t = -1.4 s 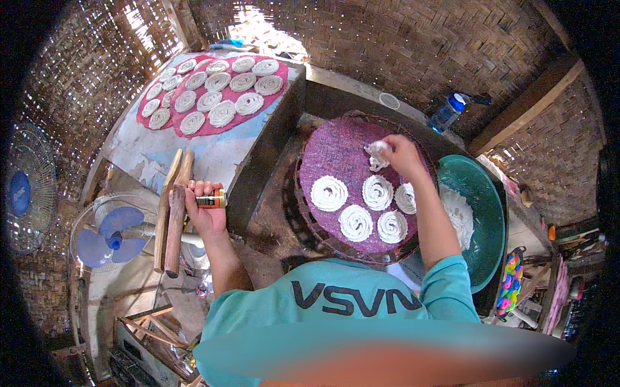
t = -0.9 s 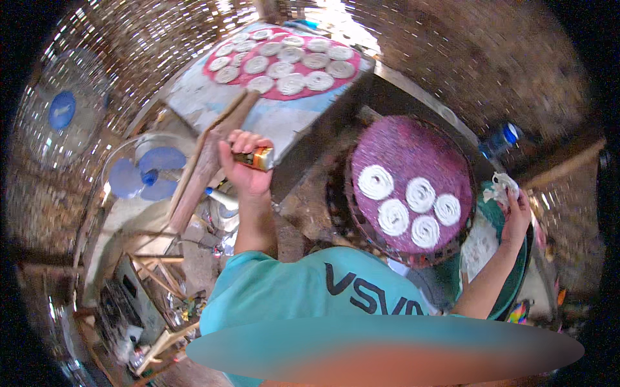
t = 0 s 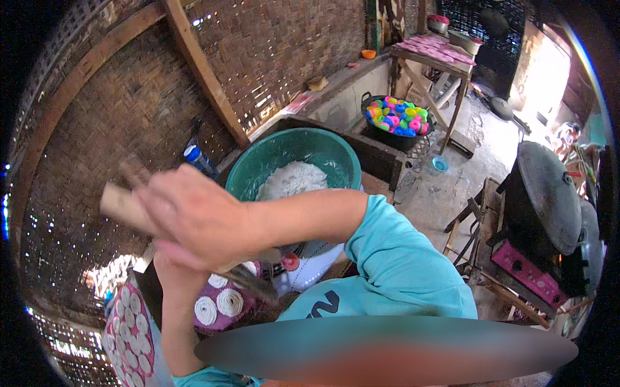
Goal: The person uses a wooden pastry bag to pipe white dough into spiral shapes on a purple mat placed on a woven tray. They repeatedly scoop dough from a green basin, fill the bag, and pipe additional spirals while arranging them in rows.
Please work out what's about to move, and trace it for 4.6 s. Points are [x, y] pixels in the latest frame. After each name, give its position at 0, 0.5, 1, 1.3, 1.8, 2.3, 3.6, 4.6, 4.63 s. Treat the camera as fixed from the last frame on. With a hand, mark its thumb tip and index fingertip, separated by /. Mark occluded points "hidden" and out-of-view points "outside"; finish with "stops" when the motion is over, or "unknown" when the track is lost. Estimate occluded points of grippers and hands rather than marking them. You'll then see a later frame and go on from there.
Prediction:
wooden dough press with brass barrel: [208, 252] [211, 288] [134, 280] [132, 370] outside outside [277, 232] [270, 230] [268, 232]
white plunger with wooden handle: [145, 215] [289, 224] [208, 218] [151, 314] [148, 374] [150, 375] hidden [298, 231] [295, 231]
wooden spatula: hidden hidden [329, 196] [315, 207] [320, 178] [313, 201] [352, 171] [298, 185] [295, 188]
left hand: [212, 249]/[192, 226] [207, 294]/[194, 288] [135, 289]/[132, 259] [129, 382]/[118, 357] outside outside [282, 234]/[266, 213] [272, 226]/[255, 208] [273, 227]/[256, 208]
right hand: [160, 247]/[144, 200] [284, 229]/[267, 165] [250, 210]/[256, 161] [310, 210]/[311, 199] [321, 182]/[318, 179] [320, 193]/[318, 192] [365, 157]/[377, 166] [332, 179]/[313, 165] [326, 183]/[309, 171]

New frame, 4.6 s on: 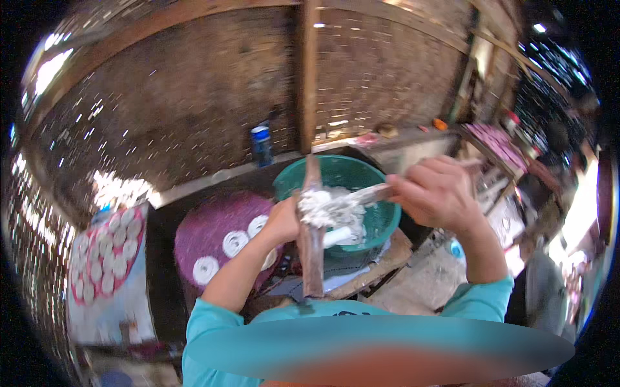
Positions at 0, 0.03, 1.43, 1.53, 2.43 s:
wooden dough press with brass barrel: [311, 224] [309, 226] [337, 197] [325, 189] [264, 176]
white plunger with wooden handle: [334, 237] [332, 236] [326, 218] [321, 217] [301, 213]
wooden spatula: [368, 195] [365, 196] [356, 172] [353, 187] [368, 189]
left hand: [316, 222]/[307, 201] [316, 223]/[308, 201] [327, 189]/[317, 175] [322, 186]/[313, 175] [291, 180]/[284, 165]
right hand: [402, 201]/[398, 183] [396, 203]/[393, 186] [379, 195]/[386, 188] [372, 201]/[379, 194] [384, 201]/[391, 200]

